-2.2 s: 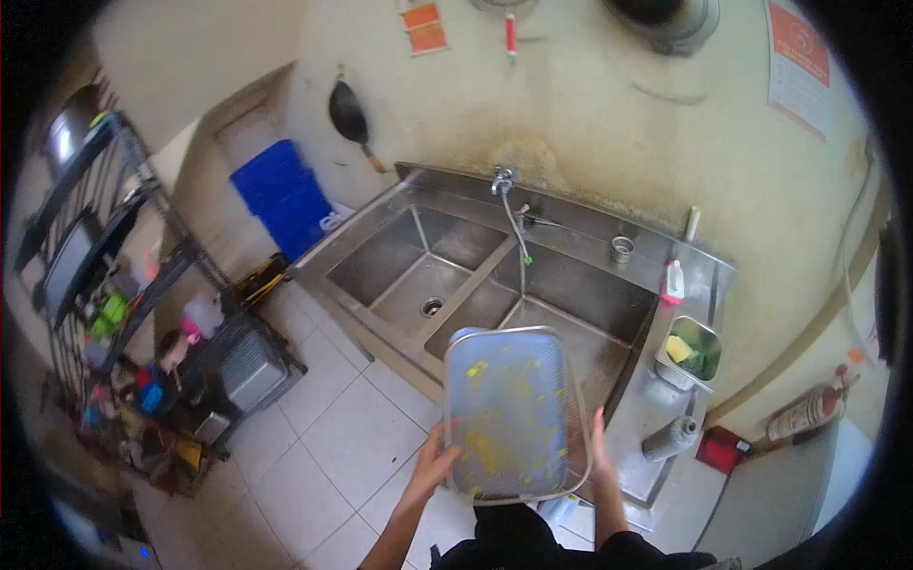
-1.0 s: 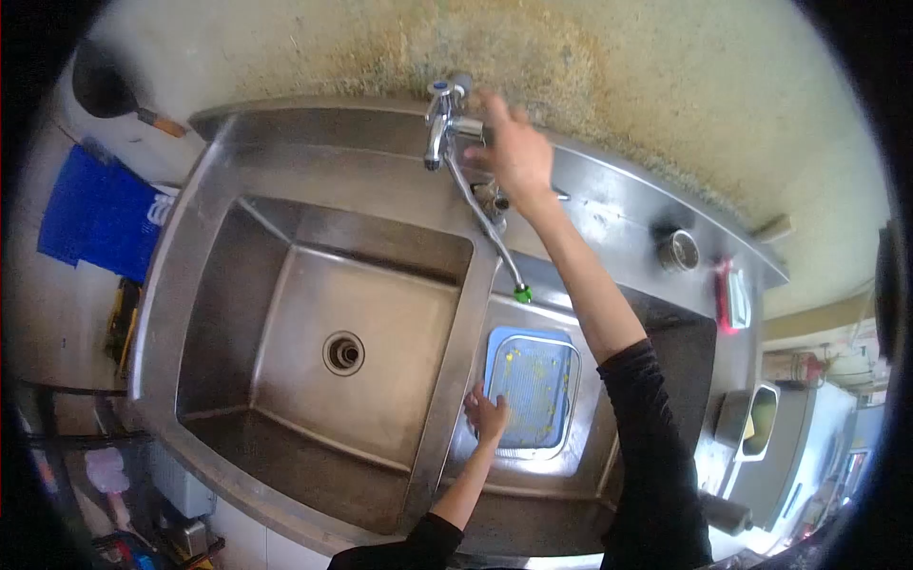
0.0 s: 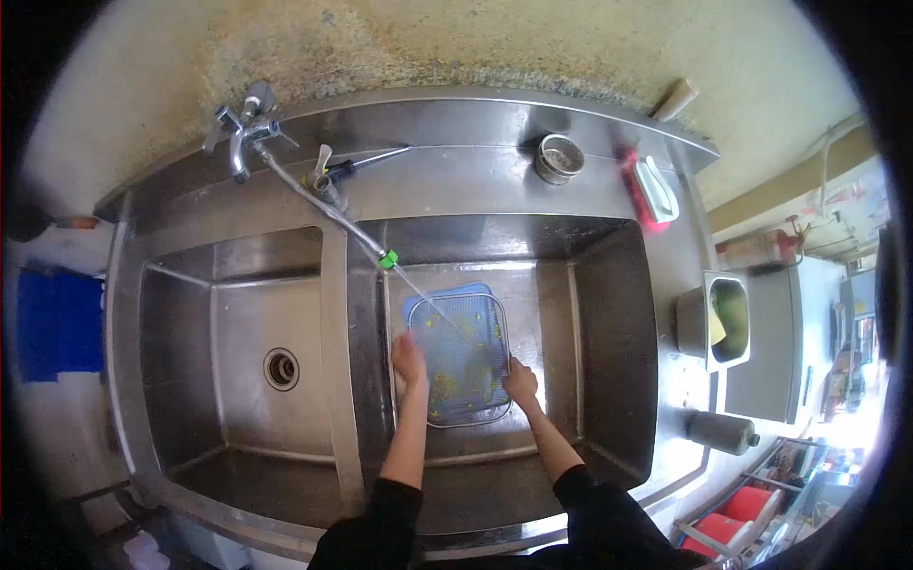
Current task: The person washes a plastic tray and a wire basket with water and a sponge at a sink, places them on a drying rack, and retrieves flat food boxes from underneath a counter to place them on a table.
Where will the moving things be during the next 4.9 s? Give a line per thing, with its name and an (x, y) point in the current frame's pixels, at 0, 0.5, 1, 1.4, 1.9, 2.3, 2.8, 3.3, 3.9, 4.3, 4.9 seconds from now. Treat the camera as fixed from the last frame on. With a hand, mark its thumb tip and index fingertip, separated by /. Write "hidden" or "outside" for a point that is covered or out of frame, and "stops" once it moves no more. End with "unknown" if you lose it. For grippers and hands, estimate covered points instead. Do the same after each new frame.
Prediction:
light blue plastic tray: (451, 349) (450, 343) (478, 378) (481, 390) (456, 332) (453, 335) (453, 333) (454, 335) (455, 352) (453, 352) (455, 359)
wire mesh basket: (461, 359) (557, 366) (551, 375) stops
yellow-green sponge: (716, 326) (716, 326) (651, 340) (562, 353) (455, 309) (471, 344) (449, 370) (417, 376) (459, 299) (448, 288) (422, 283)
left hand: (407, 332)/(413, 333) (436, 410)/(425, 410) (412, 362)/(401, 353) (386, 389)/(379, 369) (394, 361)/(390, 354) (391, 362)/(391, 355) (389, 361)/(393, 356) (388, 369)/(398, 367) (403, 392)/(402, 389) (408, 397)/(399, 391) (403, 406)/(394, 403)
right hand: (504, 378)/(510, 362) (617, 373)/(617, 363) (707, 307)/(709, 310) (582, 360)/(576, 344) (455, 330)/(445, 311) (467, 347)/(466, 343) (467, 374)/(456, 372) (428, 385)/(416, 381) (453, 308)/(458, 310) (435, 296)/(436, 296) (417, 304)/(417, 301)

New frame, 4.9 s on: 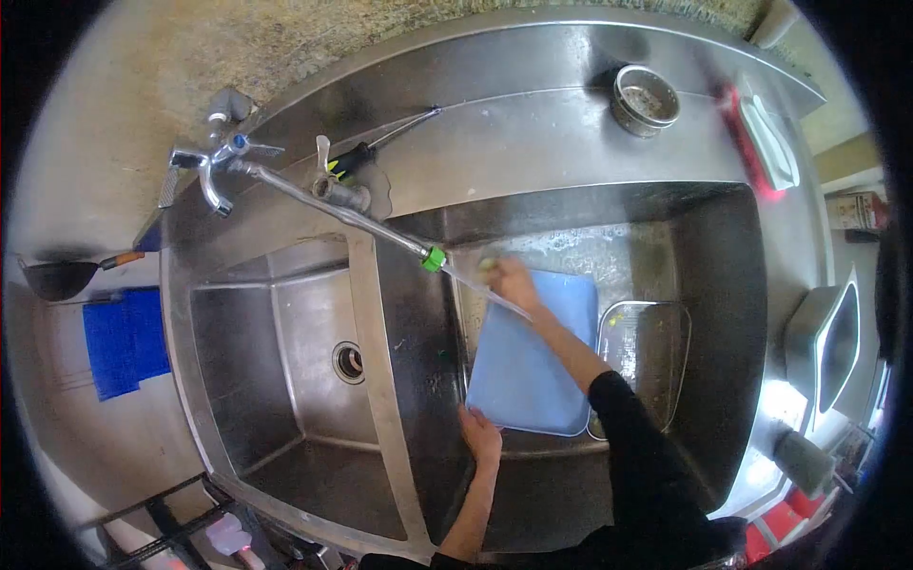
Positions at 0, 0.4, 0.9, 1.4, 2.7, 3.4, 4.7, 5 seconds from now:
light blue plastic tray: (532, 353) (538, 358) (538, 353) (530, 343) (592, 406) (541, 404) (507, 427) (537, 494)
yellow-green sponge: (489, 266) (519, 260) (501, 324) (565, 270) (504, 405) (505, 435) (525, 522) (651, 359)
left hand: (473, 408)/(465, 401) (473, 405)/(468, 400) (471, 402)/(462, 395) (473, 398)/(471, 388) (524, 438)/(515, 414) (468, 449)/(462, 422) (400, 485)/(408, 443) (418, 540)/(419, 504)
right hand: (486, 291)/(486, 287) (513, 270)/(518, 267) (506, 339)/(504, 322) (561, 282)/(561, 271) (535, 415)/(534, 401) (518, 436)/(511, 434) (538, 529)/(522, 519) (650, 366)/(655, 363)

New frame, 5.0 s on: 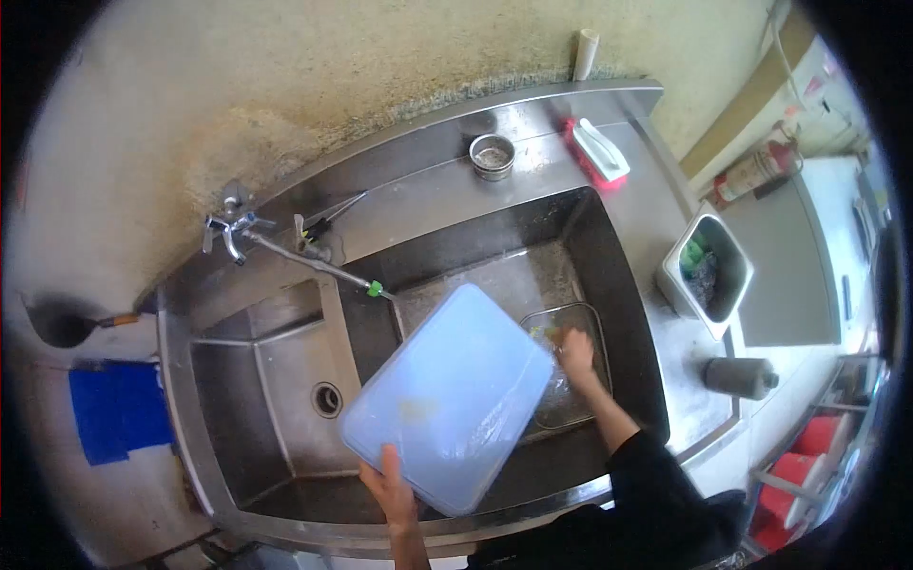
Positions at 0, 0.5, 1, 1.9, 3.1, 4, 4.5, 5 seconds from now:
light blue plastic tray: (448, 398) (469, 416) (483, 416) (499, 386) stops
wire mesh basket: (564, 366) (553, 354) (508, 318) (471, 315) (482, 309) (453, 329) (466, 313) (468, 315)
yellow-green sponge: (555, 336) (528, 354) (532, 328) (493, 323) (530, 324) (414, 300) (691, 252) (689, 265)
left hand: (376, 444)/(377, 429) (500, 448)/(499, 438) (531, 453)/(533, 442) (428, 341)/(419, 333) (420, 306)/(433, 309) (388, 336)/(409, 346) (425, 310)/(429, 312) (410, 317)/(413, 318)
right hand: (554, 341)/(560, 339) (519, 365)/(536, 352) (525, 316)/(523, 315) (479, 341)/(474, 329) (519, 332)/(524, 322) (421, 310)/(411, 302) (690, 265)/(692, 247) (389, 285)/(378, 294)

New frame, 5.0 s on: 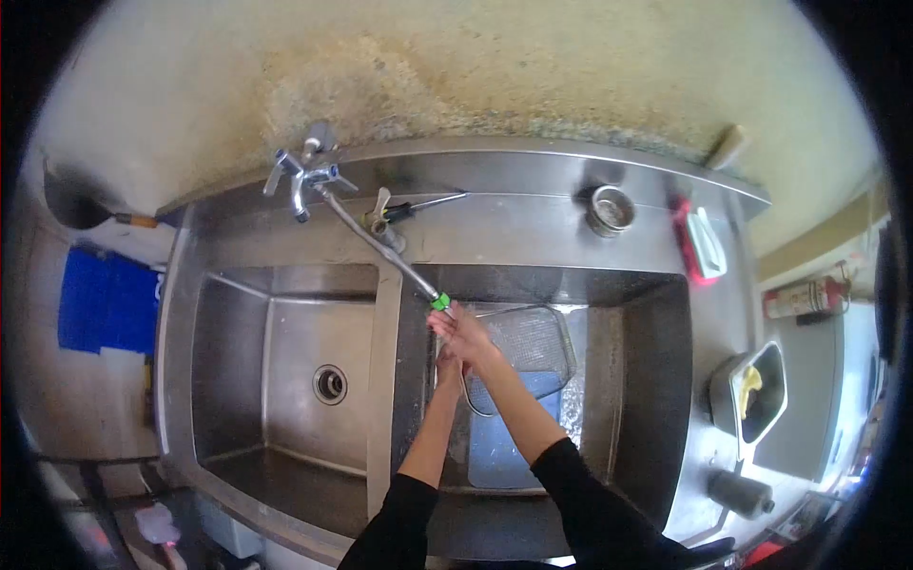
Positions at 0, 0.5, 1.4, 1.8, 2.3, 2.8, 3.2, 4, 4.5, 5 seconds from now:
light blue plastic tray: (514, 430) (514, 430) (514, 430) (514, 430) (514, 430) (514, 430) (514, 430) (516, 430) (512, 394) (506, 391)
wire mesh basket: (518, 356) (514, 365) (472, 369) (469, 391) (488, 416) (461, 389) (467, 405) (369, 443) (238, 454) (267, 450)
left hand: (460, 339)/(460, 340) (475, 317)/(482, 318) (467, 345)/(469, 347) (452, 357)/(468, 363) (456, 369)/(478, 373) (411, 406)/(435, 406) (400, 429)/(422, 420) (271, 485)/(259, 453) (211, 486)/(200, 471) (213, 481)/(205, 468)
right hand: (454, 301)/(439, 306) (415, 315)/(416, 300) (425, 305)/(438, 288) (423, 310)/(431, 294) (441, 280)/(430, 296) (417, 312)/(441, 304) (427, 319)/(445, 317) (559, 440)/(572, 438) (555, 406)/(562, 398) (544, 352)/(548, 351)

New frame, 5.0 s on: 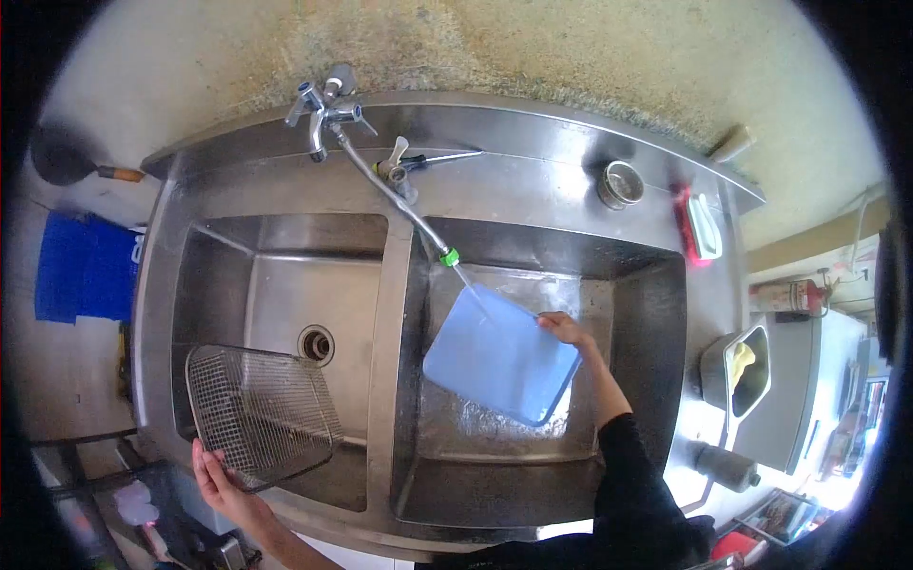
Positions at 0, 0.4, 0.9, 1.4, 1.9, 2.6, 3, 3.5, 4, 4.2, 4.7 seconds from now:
light blue plastic tray: (502, 355) (491, 375) (515, 317) (490, 318) (537, 328) (466, 364) (484, 327) (522, 336) (610, 413) (592, 447) (570, 432)
wire mesh basket: (262, 415) (255, 423) (255, 430) (251, 445) (262, 442) (258, 452) (250, 455) (230, 478) (597, 509) (637, 469) (591, 444)
left hand: (203, 455)/(194, 440) (206, 458)/(198, 446) (203, 473)/(194, 461) (205, 475)/(195, 466) (215, 476)/(210, 464) (208, 484)/(200, 473) (211, 490)/(202, 480) (173, 543)/(158, 506) outside (564, 563)/(589, 564) (532, 542)/(557, 534)
right hand: (541, 318)/(543, 317) (487, 331)/(495, 327) (528, 355)/(513, 346) (504, 354)/(484, 339) (548, 308)/(546, 297) (472, 327)/(471, 321) (525, 327)/(506, 323) (547, 316)/(535, 298) (652, 405)/(651, 392) (660, 427)/(638, 431) (632, 441)/(617, 442)

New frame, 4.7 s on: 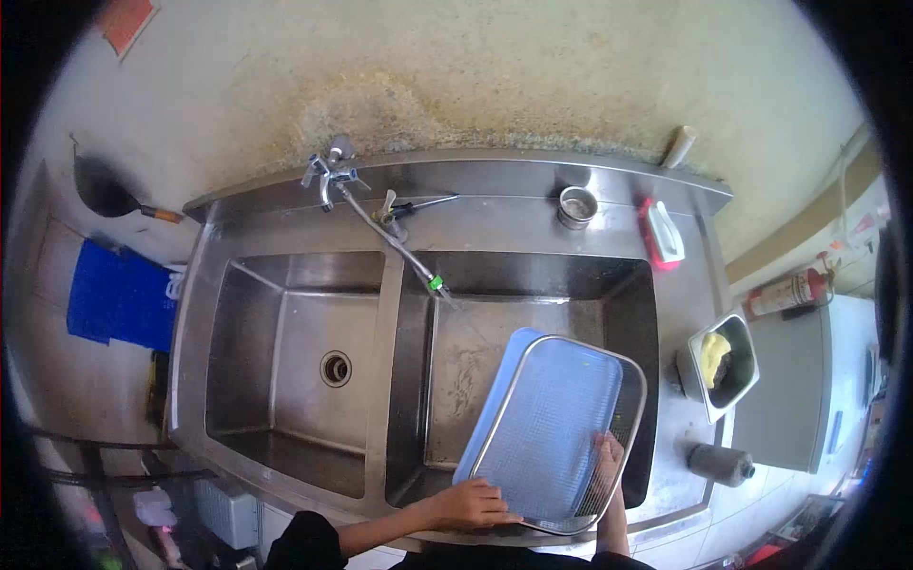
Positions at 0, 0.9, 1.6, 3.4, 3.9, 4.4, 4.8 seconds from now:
light blue plastic tray: (544, 427) (496, 397) (325, 448) hidden outside hidden hidden
wire mesh basket: (556, 433) (506, 395) (318, 451) hidden outside outside outside
left hand: (498, 521)/(521, 513) (434, 388)/(449, 387) (284, 480)/(299, 468) unknown
right hand: (604, 434)/(590, 437) (571, 377)/(558, 379) (349, 189)/(355, 164) unknown

